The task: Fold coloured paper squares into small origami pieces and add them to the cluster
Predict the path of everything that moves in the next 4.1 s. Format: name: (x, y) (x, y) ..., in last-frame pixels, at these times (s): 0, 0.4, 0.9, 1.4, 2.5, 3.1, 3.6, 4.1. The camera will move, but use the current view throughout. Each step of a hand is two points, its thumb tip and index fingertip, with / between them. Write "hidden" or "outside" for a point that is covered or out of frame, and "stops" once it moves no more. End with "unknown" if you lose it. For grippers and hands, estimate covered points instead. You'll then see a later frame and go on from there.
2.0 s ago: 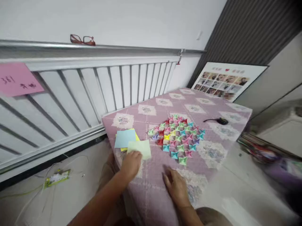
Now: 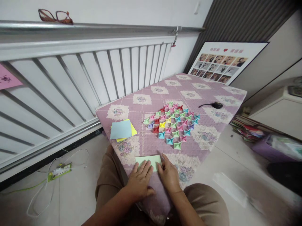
right hand: (159, 163)/(161, 152) (159, 163)/(161, 153) (158, 161)/(161, 152) (156, 159)/(155, 157) (148, 157)/(150, 158) stops

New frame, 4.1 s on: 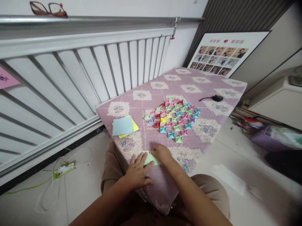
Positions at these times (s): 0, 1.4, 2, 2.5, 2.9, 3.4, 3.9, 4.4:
right hand: (152, 151)/(153, 151) (151, 164)/(151, 163) (151, 165)/(150, 162) (161, 176)/(159, 164) (151, 171)/(150, 156) (155, 167)/(153, 162) (153, 169)/(151, 164) (157, 169)/(151, 164)

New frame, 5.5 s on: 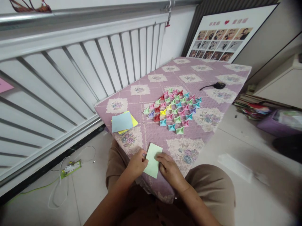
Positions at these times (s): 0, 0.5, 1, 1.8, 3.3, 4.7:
light green paper square: (153, 160) (152, 159) (154, 158) (154, 154) stops
left hand: (145, 160)/(147, 155) (146, 159)/(146, 153) (144, 165)/(151, 162) (150, 156)/(146, 159) (155, 176)/(154, 155) (149, 155)/(151, 153)
right hand: (162, 162)/(155, 159) (160, 165)/(154, 159) (161, 165)/(155, 161) (160, 157)/(163, 162) (160, 163)/(156, 152) (162, 156)/(160, 153)

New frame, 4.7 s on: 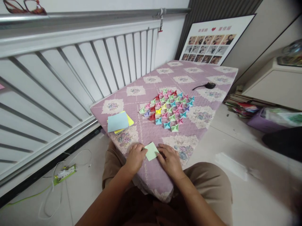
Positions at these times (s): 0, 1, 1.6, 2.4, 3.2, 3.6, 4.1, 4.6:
left hand: (146, 153)/(148, 151) (146, 153)/(147, 154) (139, 150)/(139, 146) (137, 153)/(135, 141) (146, 158)/(145, 161) (146, 157)/(144, 160) (146, 157)/(144, 159) (147, 157)/(147, 155)
right hand: (158, 153)/(157, 151) (160, 154)/(159, 152) (152, 167)/(151, 155) (156, 158)/(152, 156) (157, 152)/(158, 154) (157, 152)/(160, 156) stops

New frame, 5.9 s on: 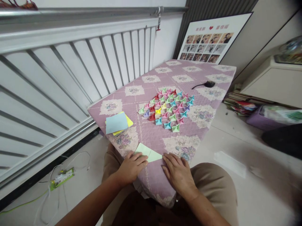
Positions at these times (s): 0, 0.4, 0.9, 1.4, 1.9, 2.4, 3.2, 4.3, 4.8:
light green paper square: (148, 153) (148, 153) (148, 154) (149, 154) (149, 155) (150, 161) (152, 165) (152, 170) (151, 166)
left hand: (142, 168)/(148, 163) (143, 168)/(149, 163) (137, 160)/(141, 158) (138, 158)/(140, 156) (140, 158)/(140, 158) (145, 159)/(148, 153) (147, 153)/(149, 153) (152, 168)/(155, 159) (155, 187)/(154, 163)
right hand: (165, 164)/(162, 156) (156, 165)/(152, 160) (150, 165)/(147, 160) (150, 166)/(147, 160) (148, 168)/(148, 160) (156, 164)/(155, 167) (161, 159)/(160, 163) (157, 162)/(155, 162) (160, 166)/(156, 160)

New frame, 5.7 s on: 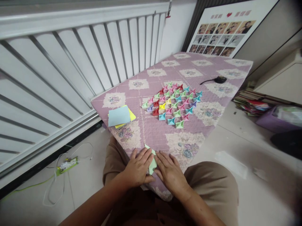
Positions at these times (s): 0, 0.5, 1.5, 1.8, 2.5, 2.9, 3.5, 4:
light green paper square: (152, 161) (151, 159) (153, 159) (151, 159) (153, 159) (156, 151) (156, 158) (151, 164)
left hand: (155, 181)/(154, 155) (152, 179)/(149, 148) (159, 193)/(157, 161) (159, 193)/(156, 161) (159, 192)/(155, 164) (147, 169)/(146, 161) (159, 160)/(157, 158) (155, 165)/(155, 165)
right hand: (156, 167)/(154, 156) (156, 171)/(154, 157) (163, 163)/(161, 155) (158, 154)/(159, 154) (159, 158)/(158, 157) (164, 154)/(164, 148) (157, 163)/(157, 163) (167, 168)/(166, 161)

